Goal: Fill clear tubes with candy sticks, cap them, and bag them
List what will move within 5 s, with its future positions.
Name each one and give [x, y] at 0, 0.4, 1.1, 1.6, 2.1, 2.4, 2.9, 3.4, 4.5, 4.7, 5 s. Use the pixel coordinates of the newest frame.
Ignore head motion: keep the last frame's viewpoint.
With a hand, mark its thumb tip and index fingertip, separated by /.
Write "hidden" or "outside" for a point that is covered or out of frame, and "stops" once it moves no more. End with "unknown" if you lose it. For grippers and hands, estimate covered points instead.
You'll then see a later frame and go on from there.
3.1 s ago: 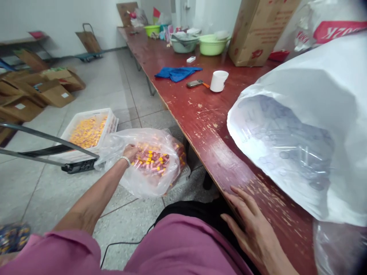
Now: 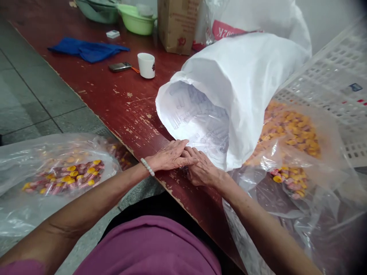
bunch of clear plastic tubes: hidden [192, 165] [187, 163] [191, 167] [198, 172] [191, 165] [194, 173] [200, 177] [197, 174] stops
left hand: [196, 160]/[190, 143] [193, 159]/[189, 142] [185, 154]/[188, 145] [185, 173]/[187, 147] [189, 173]/[193, 159] [195, 173]/[196, 158] [200, 187]/[205, 161] [204, 194]/[210, 170] [206, 184]/[205, 164] [206, 184]/[205, 164] [209, 181]/[203, 162]
right hand: [188, 170]/[177, 153] [194, 176]/[201, 147] [195, 187]/[185, 171] [207, 186]/[207, 170] [203, 180]/[212, 167] [199, 171]/[209, 159] [182, 175]/[212, 158] [181, 182]/[220, 160] [279, 178]/[281, 171] [281, 170]/[285, 165] unknown

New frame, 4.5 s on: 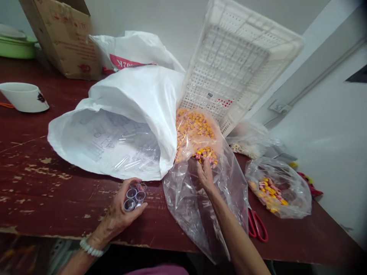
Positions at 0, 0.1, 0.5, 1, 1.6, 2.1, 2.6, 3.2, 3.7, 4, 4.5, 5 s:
bunch of clear plastic tubes: [134, 196] [135, 198] [134, 196] [137, 196] [139, 197] [142, 198] [142, 199] [142, 197] [143, 196] [142, 196] [141, 199] [143, 195]
pink candy stick with yellow cap: hidden hidden hidden hidden [196, 170] [147, 202] [148, 200] [149, 199] [148, 200] [147, 198] [147, 201] [149, 197]
pink candy stick with yellow cap: hidden hidden hidden hidden hidden hidden hidden [197, 171] [152, 189] stops
left hand: [145, 201]/[140, 182] [145, 201]/[140, 182] [146, 197]/[138, 181] [146, 200]/[143, 182] [146, 206]/[147, 184] [147, 205]/[147, 185] [146, 204]/[147, 186] [145, 207]/[146, 186] [145, 206]/[146, 186] [146, 204]/[146, 186] [144, 205]/[146, 188] [144, 204]/[146, 185]
right hand: [198, 162]/[200, 156] [201, 155]/[203, 150] unknown

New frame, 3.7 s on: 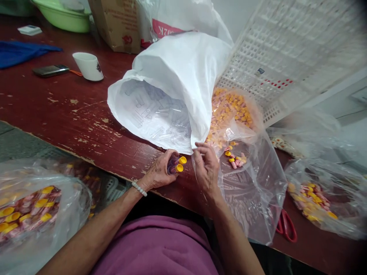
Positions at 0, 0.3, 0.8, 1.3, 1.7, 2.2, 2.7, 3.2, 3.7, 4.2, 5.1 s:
pink candy stick with yellow cap: hidden hidden hidden hidden [230, 155] [180, 151] [179, 153] stops
right hand: [195, 152]/[192, 151] [174, 134]/[179, 126] [176, 132]/[180, 121] [231, 153]/[227, 150] [233, 163]/[229, 159] [179, 152]/[180, 151] [167, 129]/[172, 117] [213, 138]/[208, 130] [231, 154]/[228, 152] [181, 165]/[179, 163] [194, 122]/[193, 114]

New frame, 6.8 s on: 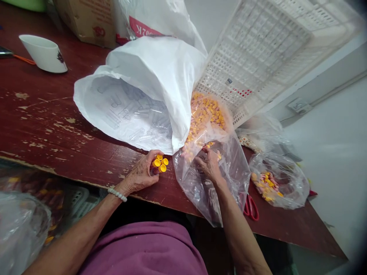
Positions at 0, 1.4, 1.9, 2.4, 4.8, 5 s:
bunch of clear plastic tubes: [158, 164] hidden [149, 168] [145, 176] hidden hidden
left hand: [155, 173]/[162, 156] [161, 169]/[163, 160] [154, 183]/[158, 164] [150, 191]/[159, 173] outside [64, 173]/[53, 156]
right hand: [198, 158]/[202, 150] [139, 141]/[141, 130] [146, 184]/[146, 162] [142, 195]/[153, 156] [168, 141]/[160, 136] [163, 142]/[156, 138]

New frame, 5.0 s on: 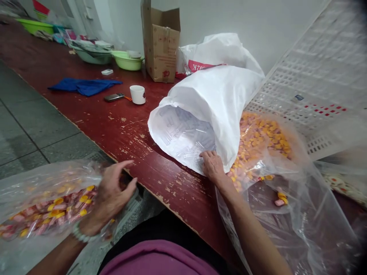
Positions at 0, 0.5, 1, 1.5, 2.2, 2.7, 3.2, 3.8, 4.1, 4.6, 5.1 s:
bunch of clear plastic tubes: hidden [186, 155] [187, 161] [181, 173] [174, 177] [174, 170] [191, 176] [195, 180] [199, 187] [209, 202] [200, 188]
pink candy stick with yellow cap: hidden hidden hidden hidden hidden hidden hidden hidden [280, 194] [220, 202] [209, 186]
left hand: [136, 176]/[133, 162] [186, 159]/[185, 152] [188, 164]/[188, 157] [187, 169]/[185, 167] [180, 176]/[184, 169] [181, 175]/[183, 159] [199, 186]/[194, 167] [206, 193]/[202, 176] [206, 200]/[209, 185] [208, 209]/[221, 199] [205, 200]/[207, 187]
right hand: [206, 163]/[199, 157] [193, 158]/[187, 150] [187, 166]/[191, 151] [188, 178]/[196, 158] [191, 166]/[190, 157] [202, 159]/[201, 154] [195, 181]/[192, 172] [288, 204]/[279, 192] [276, 199]/[274, 196] [230, 207]/[222, 202] [256, 196]/[249, 185]

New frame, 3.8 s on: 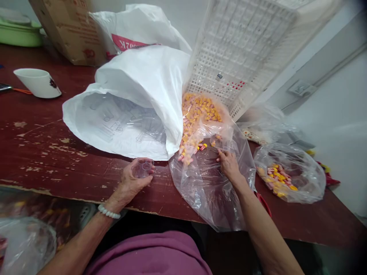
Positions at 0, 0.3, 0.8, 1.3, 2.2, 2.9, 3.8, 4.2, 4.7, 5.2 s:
bunch of clear plastic tubes: [143, 169] [149, 173] [160, 183] [151, 174] [162, 183] [150, 178] [162, 179] [164, 186] [143, 170] [153, 172]
pink candy stick with yellow cap: hidden [217, 154] [167, 179] [160, 169] [171, 180] [158, 174] hidden hidden [151, 166] [160, 167]
pink candy stick with yellow cap: hidden hidden hidden hidden [171, 175] [151, 172] [162, 172] [153, 168] [143, 164] [152, 165]
pink candy stick with yellow cap: hidden hidden hidden hidden hidden hidden [171, 176] [158, 173] [147, 171] [157, 171]
left hand: [156, 176]/[151, 163] [158, 183]/[159, 168] [160, 190]/[170, 176] [157, 183]/[158, 171] [159, 193]/[169, 179] [152, 188]/[156, 179] [160, 188]/[165, 179] [162, 197]/[168, 188] [146, 183]/[146, 172] [154, 184]/[158, 171]
right hand: [222, 159]/[217, 153] [215, 158]/[214, 157] [175, 179]/[169, 178] [199, 162]/[194, 156] [175, 178]/[170, 169] [203, 159]/[194, 153] [170, 182]/[167, 172] [168, 159]/[164, 149] [203, 146]/[200, 145] [204, 147]/[203, 145]

